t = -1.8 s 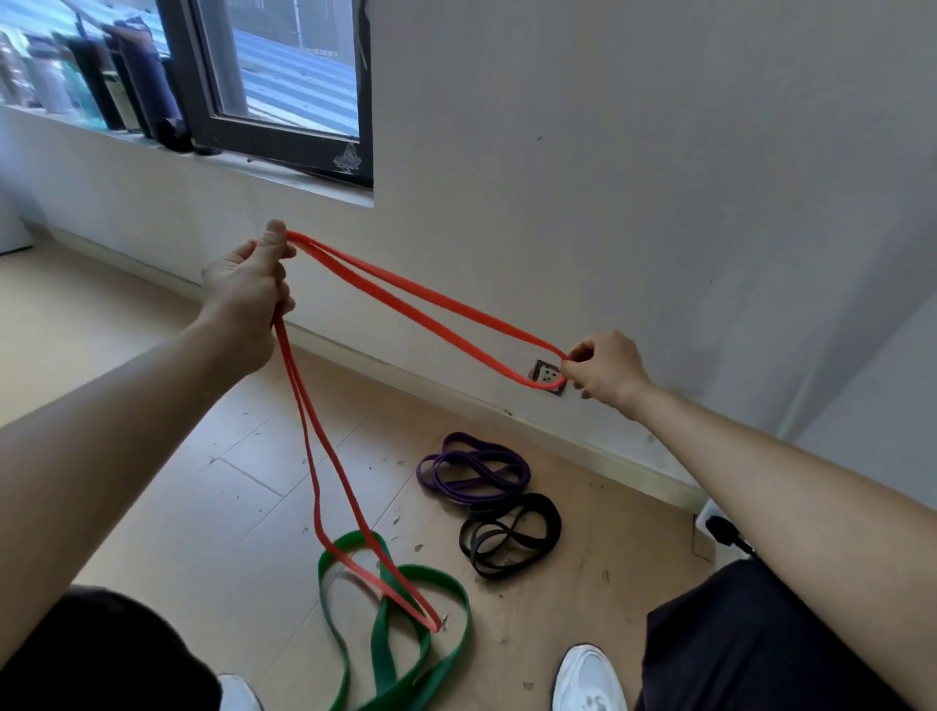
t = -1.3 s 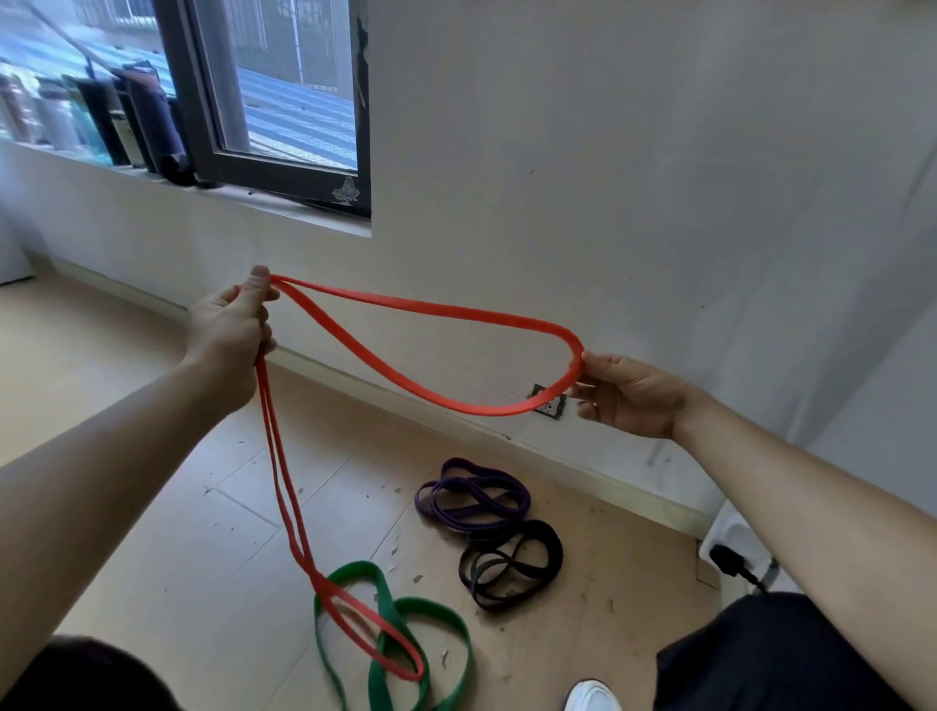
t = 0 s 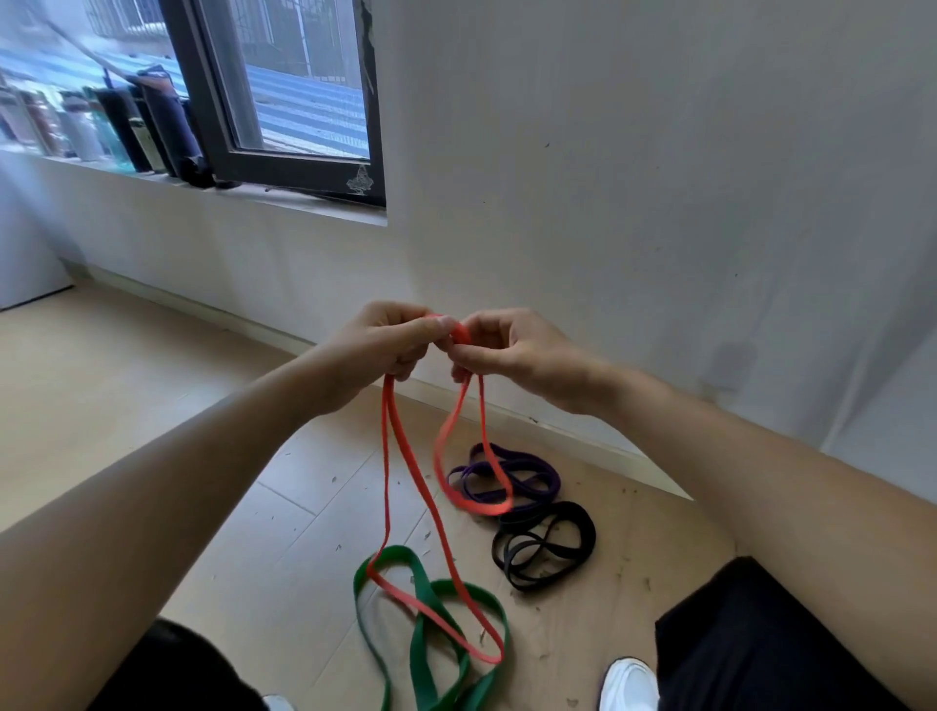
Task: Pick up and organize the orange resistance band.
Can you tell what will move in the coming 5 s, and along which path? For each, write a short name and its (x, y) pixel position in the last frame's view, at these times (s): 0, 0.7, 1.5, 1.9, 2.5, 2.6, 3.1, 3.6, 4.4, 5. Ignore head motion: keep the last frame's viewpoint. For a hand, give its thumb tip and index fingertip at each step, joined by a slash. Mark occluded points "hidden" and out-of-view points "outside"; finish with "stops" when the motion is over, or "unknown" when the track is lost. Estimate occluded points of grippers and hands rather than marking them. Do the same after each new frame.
orange resistance band: (395, 422) (440, 362) (480, 445) (484, 432) (496, 440) (507, 445) (527, 425) (541, 415) (484, 354) (454, 419)
left hand: (451, 322)/(455, 348) (437, 385)/(442, 382) (481, 329)/(481, 317) (448, 336)/(452, 325) (486, 332)/(489, 310) (481, 333)/(485, 311) (499, 368)/(502, 345) (561, 392)/(566, 385) (459, 386)/(467, 377) (468, 361)/(484, 350)
right hand: (454, 353)/(446, 349) (536, 291)/(527, 291) (500, 317)/(492, 315) (509, 290)/(500, 281) (501, 314)/(496, 300) (508, 318)/(498, 301) (509, 307)/(499, 290) (570, 235)/(557, 216) (649, 294)/(639, 275) (510, 375)/(502, 339)

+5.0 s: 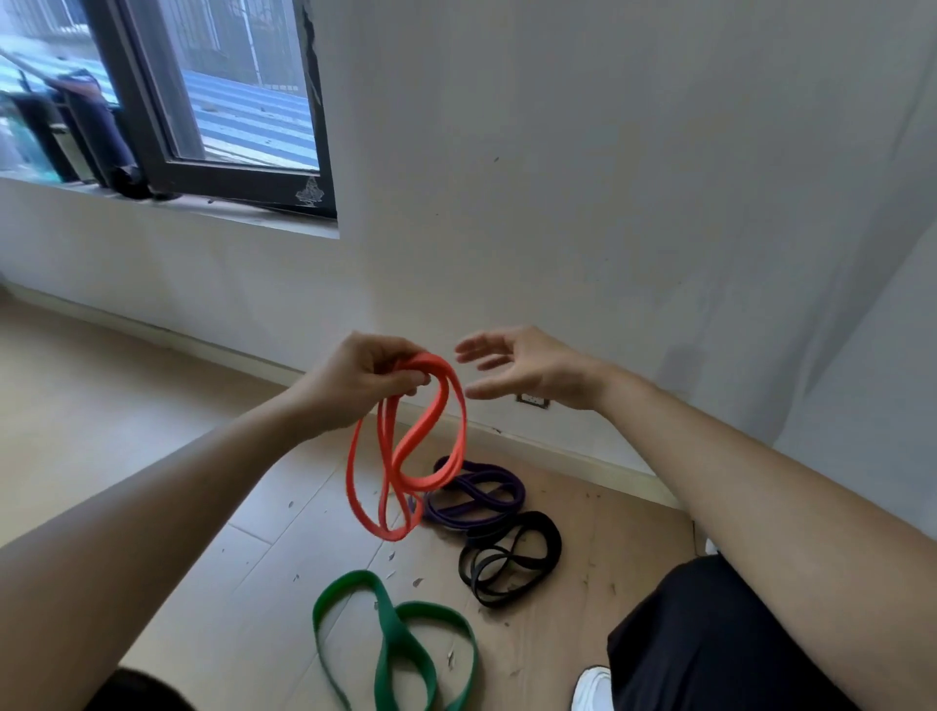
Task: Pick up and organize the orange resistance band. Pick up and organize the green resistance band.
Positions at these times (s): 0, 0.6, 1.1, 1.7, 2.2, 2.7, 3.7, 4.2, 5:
orange resistance band: (407, 440) (416, 439) (430, 461) (399, 471) (429, 424) (439, 449) (559, 607) (558, 613) (551, 629)
green resistance band: (392, 633) (392, 633) (392, 633) (392, 633) (392, 633) (392, 633) (392, 633) (392, 633) outside
left hand: (420, 379)/(437, 367) (412, 398)/(417, 387) (427, 381)/(431, 375) (430, 419)/(426, 376) (500, 474)/(445, 376) (430, 486)/(426, 451) (540, 642)/(529, 624) (533, 666)/(519, 613) (377, 646)/(371, 636)
right hand: (464, 392)/(456, 354) (456, 346)/(445, 346) (442, 390)/(440, 379) (429, 386)/(425, 370) (463, 337)/(443, 311) (531, 409)/(519, 394) (602, 593)/(597, 580) (595, 591)/(595, 570) (449, 657)/(443, 626)

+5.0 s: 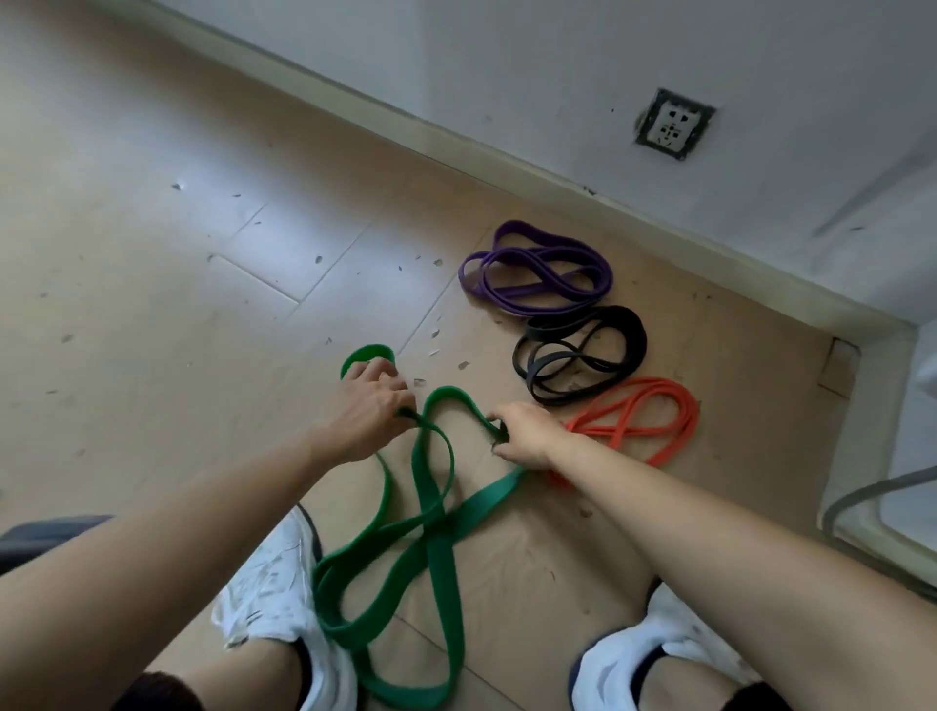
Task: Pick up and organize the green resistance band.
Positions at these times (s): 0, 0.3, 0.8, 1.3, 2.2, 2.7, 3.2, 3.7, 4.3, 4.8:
green resistance band: (433, 520) (393, 512) (267, 663) hidden (181, 377) (8, 276) (177, 394) (250, 500) (369, 466) (220, 397)
left hand: (413, 429)/(407, 419) (393, 351)/(385, 349) outside unknown
right hand: (494, 447)/(489, 414) (439, 389)/(435, 366) (270, 50)/(310, 47) unknown

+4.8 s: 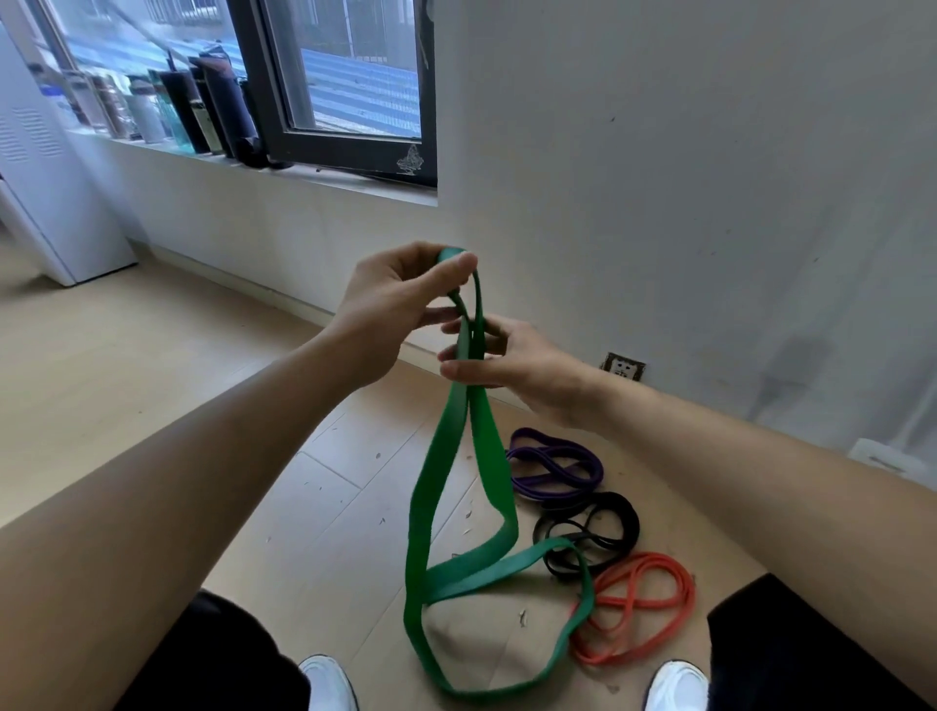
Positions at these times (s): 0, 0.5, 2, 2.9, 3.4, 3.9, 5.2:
green resistance band: (490, 469) (467, 462) (491, 445) (503, 429) (462, 412) (450, 423) (443, 433)
left hand: (468, 264)/(467, 269) (313, 204)/(330, 226) (402, 304)/(415, 293) (484, 328)/(472, 339) (396, 259)/(394, 271) (386, 286)/(402, 319) (407, 265)/(408, 279)
right hand: (447, 373)/(446, 336) (454, 405)/(454, 388) (460, 413)/(473, 399) (463, 346)/(465, 284) (439, 380)/(437, 357) (458, 341)/(448, 323) (436, 402)/(437, 386)

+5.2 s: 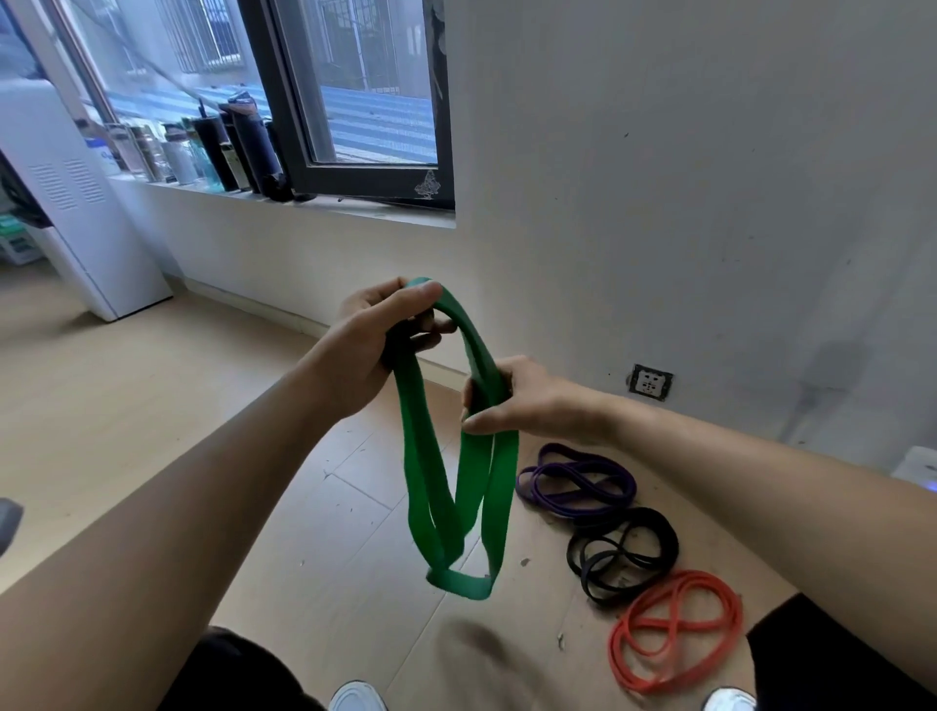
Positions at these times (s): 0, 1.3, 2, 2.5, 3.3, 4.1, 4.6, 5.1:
green resistance band: (476, 454) (548, 449) (509, 437) (532, 445) (452, 425) (483, 340) (479, 447) (478, 428)
left hand: (435, 291)/(436, 305) (551, 342)/(539, 340) (446, 306)/(442, 314) (504, 396)/(489, 390) (444, 326)/(449, 306) (437, 344)/(435, 346) (495, 360)/(493, 328) (457, 294)/(448, 279)
right hand: (467, 423)/(467, 407) (538, 394)/(523, 359) (507, 402)/(482, 380) (515, 411)/(515, 404) (495, 433)/(480, 409) (530, 369)/(511, 360) (528, 372)/(499, 351) (520, 447)/(517, 437)

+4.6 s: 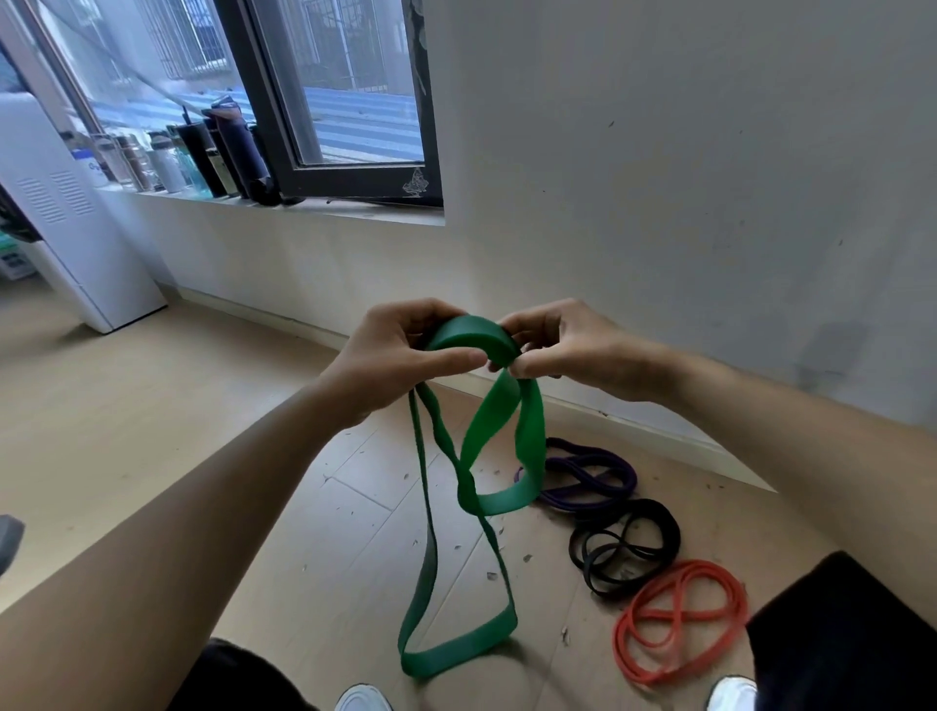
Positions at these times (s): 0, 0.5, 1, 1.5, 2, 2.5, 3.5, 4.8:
green resistance band: (468, 447) (469, 427) (408, 417) (442, 396) (449, 401) (458, 392) (460, 433) (543, 437)
left hand: (480, 359)/(477, 327) (439, 293)/(430, 278) (390, 325)/(380, 313) (396, 355)/(395, 342) (409, 346)/(408, 337) (405, 344)/(405, 337) (490, 408)/(488, 376) (549, 340)/(550, 316)
right hand: (515, 370)/(486, 349) (513, 445)/(510, 435) (530, 349)/(524, 359) (583, 339)/(595, 345) (611, 388)/(609, 389) (616, 400)/(606, 385) (515, 363)/(504, 344) (548, 387)/(530, 358)

